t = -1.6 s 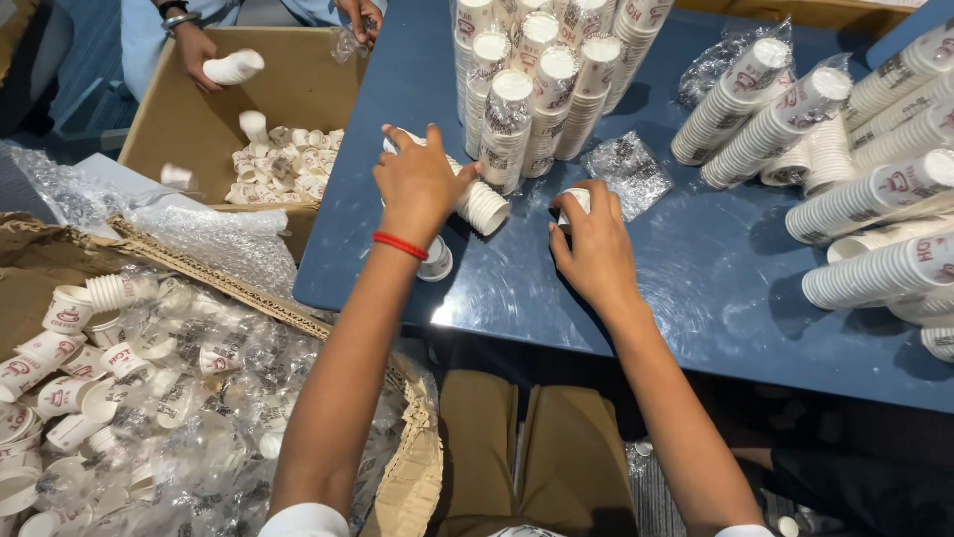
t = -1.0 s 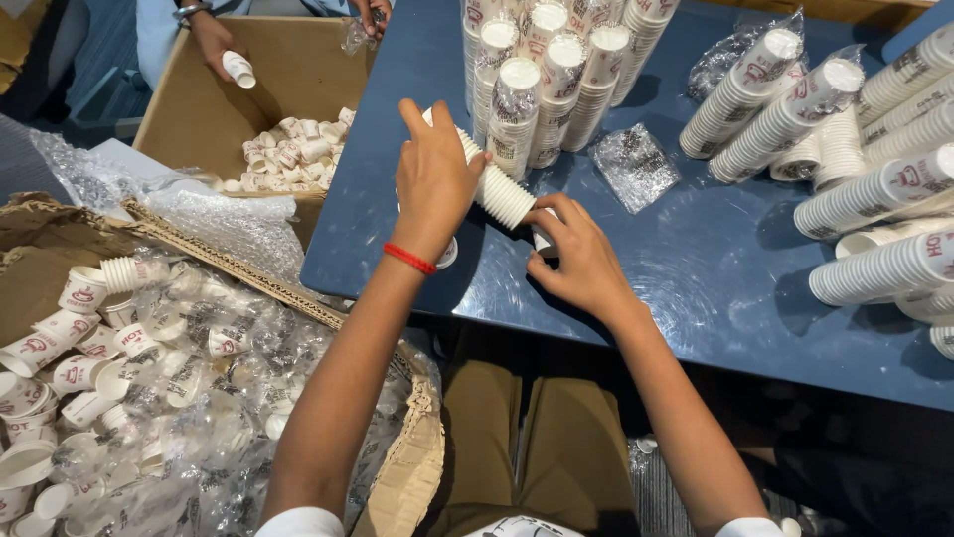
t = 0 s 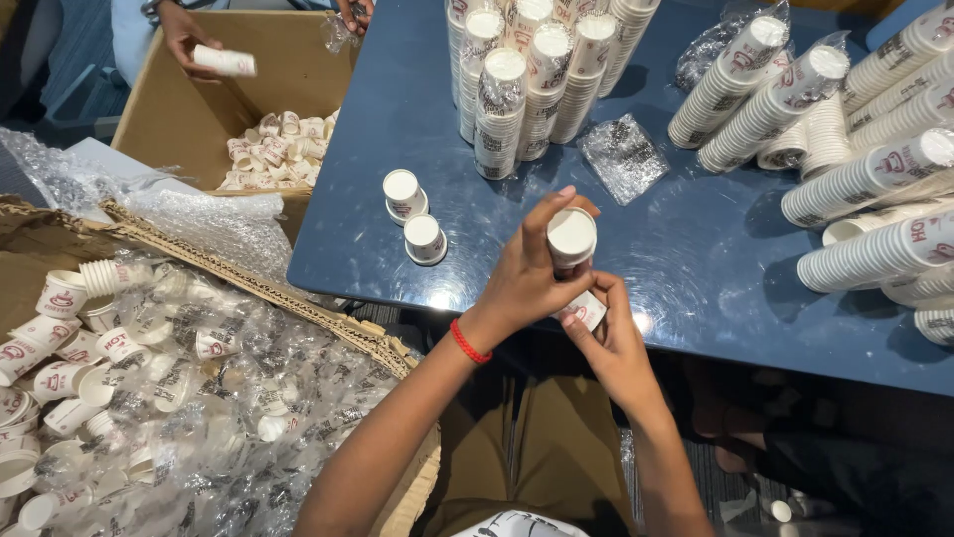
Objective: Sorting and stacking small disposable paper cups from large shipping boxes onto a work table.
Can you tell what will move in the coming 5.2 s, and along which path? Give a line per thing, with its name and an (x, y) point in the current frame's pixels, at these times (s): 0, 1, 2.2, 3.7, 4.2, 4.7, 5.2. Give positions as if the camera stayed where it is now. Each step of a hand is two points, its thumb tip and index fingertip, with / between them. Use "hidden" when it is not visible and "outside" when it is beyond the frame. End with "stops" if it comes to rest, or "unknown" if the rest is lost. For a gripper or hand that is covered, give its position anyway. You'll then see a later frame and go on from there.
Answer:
short stack of paper cups: (584, 310) (689, 249) stops
clear plastic sleeve: (622, 158) (622, 158) (665, 366) (625, 385) (651, 286) (549, 169) (581, 223)
left hand: (592, 262)/(571, 197) (584, 283)/(565, 229) (571, 393)/(575, 375) (547, 305)/(555, 301) (535, 245)/(550, 213) stops
right hand: (569, 314)/(579, 278) (599, 229)/(592, 201) (697, 394)/(725, 407) (630, 310)/(625, 299) (673, 265)/(654, 231) (596, 241)/(598, 215) (621, 239)/(614, 209)

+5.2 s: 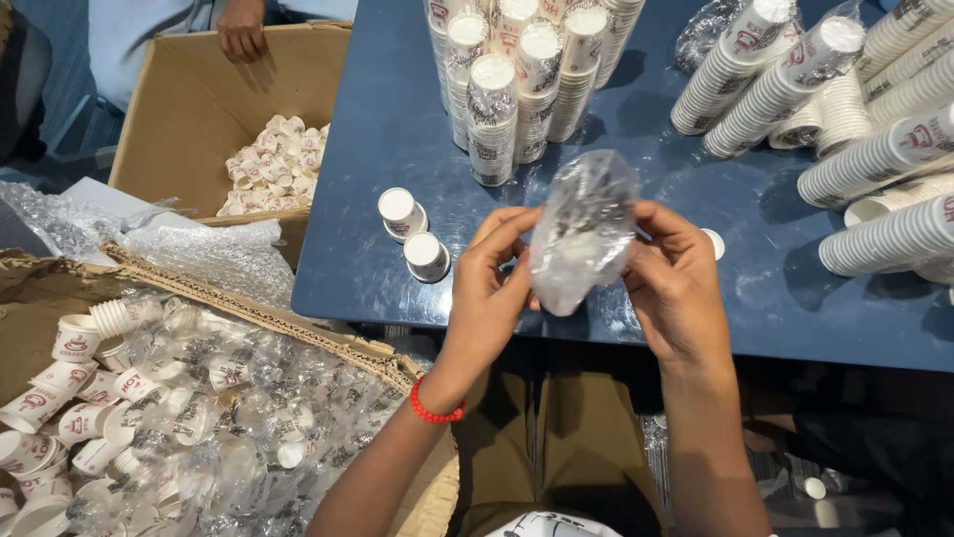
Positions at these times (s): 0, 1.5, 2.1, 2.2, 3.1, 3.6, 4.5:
tall stack of paper cups: (571, 261) (571, 261) (571, 261) (574, 264) (579, 316) (578, 313) (607, 346)
clear plastic sleeve: (583, 227) (618, 144) (594, 257) (594, 248) (584, 303) (576, 312) (618, 336)
left hand: (541, 249)/(553, 214) (531, 256)/(544, 225) (522, 284)/(531, 261) (523, 277)/(526, 259) (528, 351)/(514, 343) (530, 360)/(514, 351) (590, 371)/(599, 339)
right hand: (627, 238)/(617, 207) (603, 234)/(605, 224) (588, 287)/(585, 273) (586, 279)/(585, 267) (550, 401)/(563, 391) (579, 385)/(589, 387) (649, 324)/(638, 313)

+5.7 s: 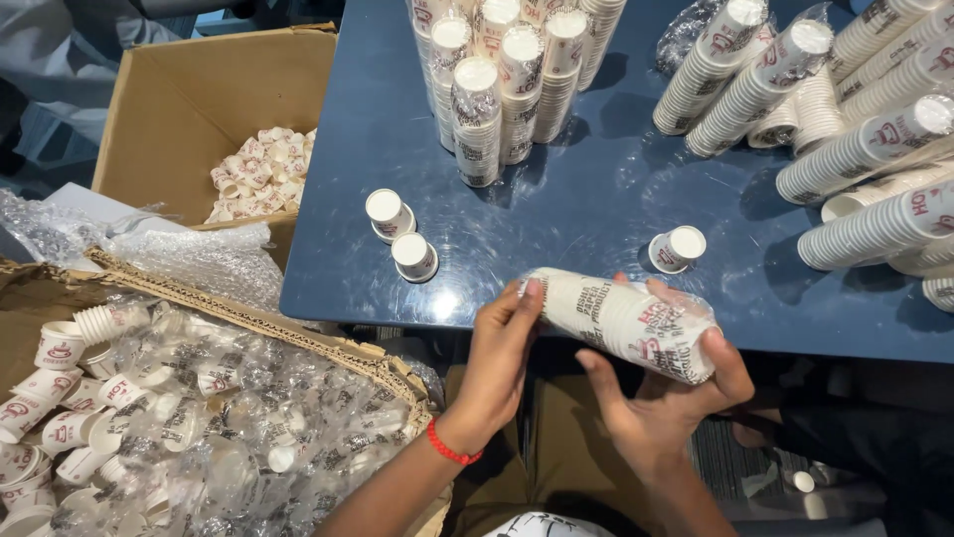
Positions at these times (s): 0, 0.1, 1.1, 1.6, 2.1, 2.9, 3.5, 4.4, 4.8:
tall stack of paper cups: (620, 321) (624, 274) (563, 109) stops
short stack of paper cups: (677, 249) (677, 249) (650, 253) (574, 245) (539, 269) hidden hidden hidden hidden
short stack of paper cups: (414, 257) (414, 257) (415, 254) (539, 271) (530, 278) hidden hidden hidden hidden
short stack of paper cups: (389, 213) (389, 213) (389, 213) (389, 213) (389, 213) (546, 255) (543, 233) (584, 210) (584, 210)
clear plastic sleeve: (620, 321) (624, 275) (563, 109) stops
left hand: (527, 282)/(550, 287) (543, 281)/(535, 268) (437, 266)/(402, 238) (549, 289)/(531, 233) (444, 253)/(447, 197) (558, 280)/(550, 235) (542, 281)/(478, 201) (282, 465)/(268, 434) (251, 491)/(260, 458)
right hand: (584, 344)/(698, 321) (591, 298)/(698, 260) (620, 266)/(624, 235) (555, 259)/(580, 224) (524, 282)/(539, 238) (541, 265)/(597, 211) (518, 281)/(539, 218) (283, 443)/(237, 410) (313, 450)/(277, 435)

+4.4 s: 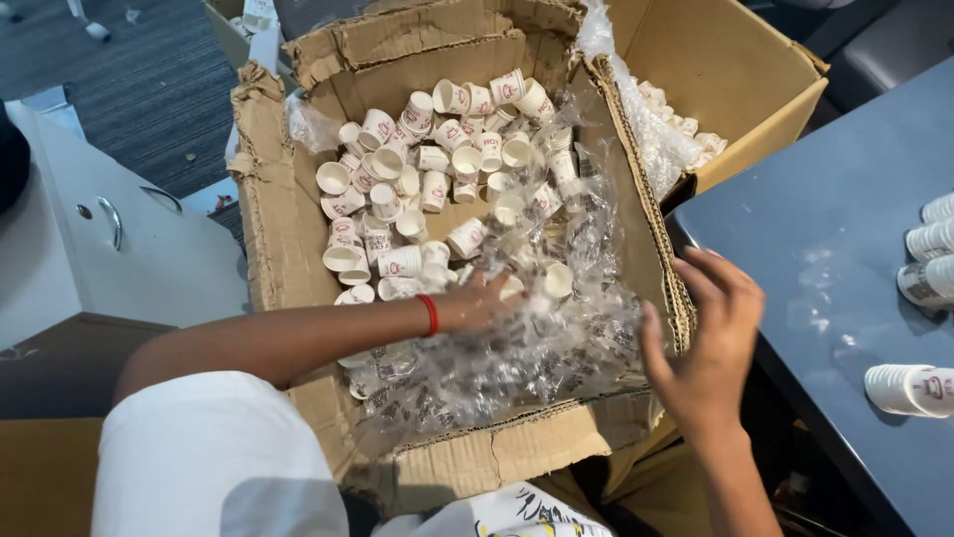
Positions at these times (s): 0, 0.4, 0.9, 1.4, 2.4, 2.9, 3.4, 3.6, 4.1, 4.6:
bunch of loose paper cups: (455, 157) (455, 157) (448, 150) (442, 144) (454, 169) (453, 134) outside outside outside outside
left hand: (524, 301)/(521, 272) (516, 296)/(530, 284) (417, 148)/(379, 126) (432, 159)/(417, 159) (454, 173)/(442, 155) (439, 138)/(439, 89) outside outside outside outside
right hand: (650, 307)/(678, 262) (524, 312)/(514, 277) (466, 102)/(487, 53) (440, 155)/(463, 127) (460, 169)/(463, 152) (450, 141)/(455, 95) outside outside outside outside

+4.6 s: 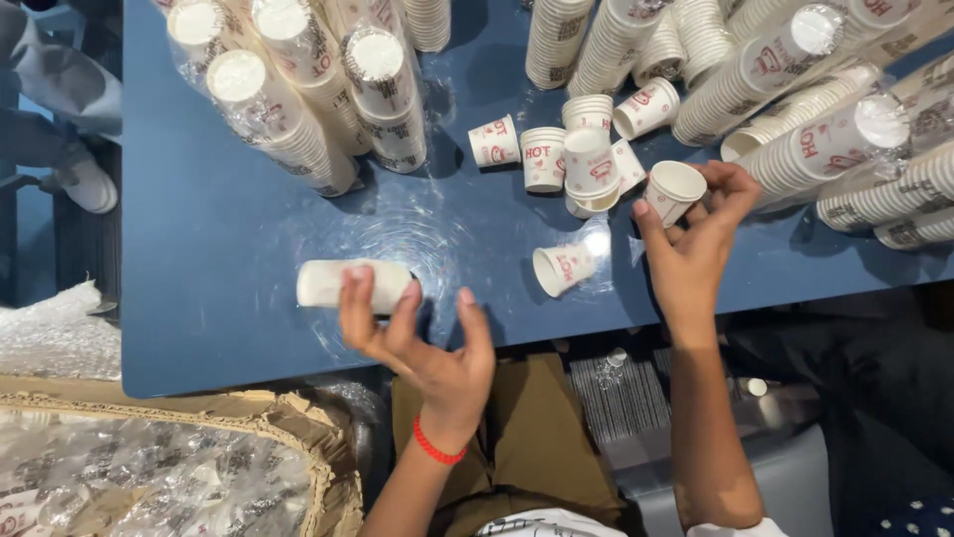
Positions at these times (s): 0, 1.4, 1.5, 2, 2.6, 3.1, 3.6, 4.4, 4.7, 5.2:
short stack of paper cups: (355, 285) (420, 283) (435, 282) (435, 289) (457, 298) (456, 300) (453, 301) (446, 312) (440, 312) (435, 316)
white paper cup with red print: (674, 191) (586, 210) (569, 219) (493, 274) (490, 268) hidden hidden hidden hidden hidden
white paper cup with red print: (565, 268) (565, 268) (565, 268) (565, 268) (617, 276) (463, 287) (481, 278) (477, 281) stops
white paper cup with red print: (590, 161) (590, 161) (590, 161) (590, 161) (590, 161) (590, 161) (590, 161) (538, 180) (547, 176) (545, 174)
left hand: (457, 293)/(412, 285) (490, 270)/(434, 227) (496, 280)/(453, 237) (498, 285)/(453, 226) (520, 294)/(486, 247) (504, 291)/(483, 239) (527, 298)/(496, 247) (527, 297)/(491, 243) stops
right hand: (640, 206)/(710, 171) (570, 225)/(608, 198) (563, 235)/(583, 194) (488, 285)/(463, 245) (596, 280)/(599, 252) (468, 284)/(463, 233) (533, 208)/(538, 145) (527, 199)/(517, 168) (530, 185)/(533, 166) (541, 185)/(539, 161)

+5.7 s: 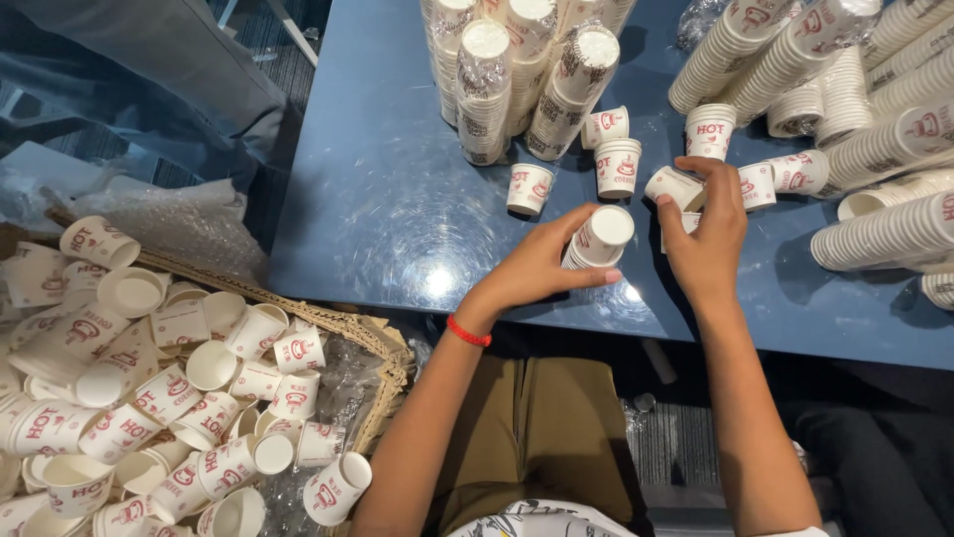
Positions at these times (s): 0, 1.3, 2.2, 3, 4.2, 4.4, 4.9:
short stack of paper cups: (596, 243) (591, 249) (595, 264) (600, 257) (596, 256) stops
white paper cup with red print: (674, 188) (606, 232) hidden hidden hidden hidden hidden
white paper cup with red print: (683, 228) (636, 285) hidden (611, 251) hidden hidden hidden
white paper cup with red print: (529, 188) (529, 188) (529, 188) (584, 197) (640, 209) (603, 254) (603, 254)
left hand: (616, 281)/(612, 220) (603, 285)/(603, 216) (608, 289)/(605, 232) (623, 298)/(610, 226) (612, 285)/(603, 228) (603, 284)/(593, 227) (609, 287)/(599, 243)
right hand: (664, 197)/(682, 168) (602, 262)/(616, 218) (583, 174)/(581, 161) (572, 226)/(556, 186) (644, 213)/(666, 177) (581, 270)/(602, 249) (635, 183)/(643, 157)

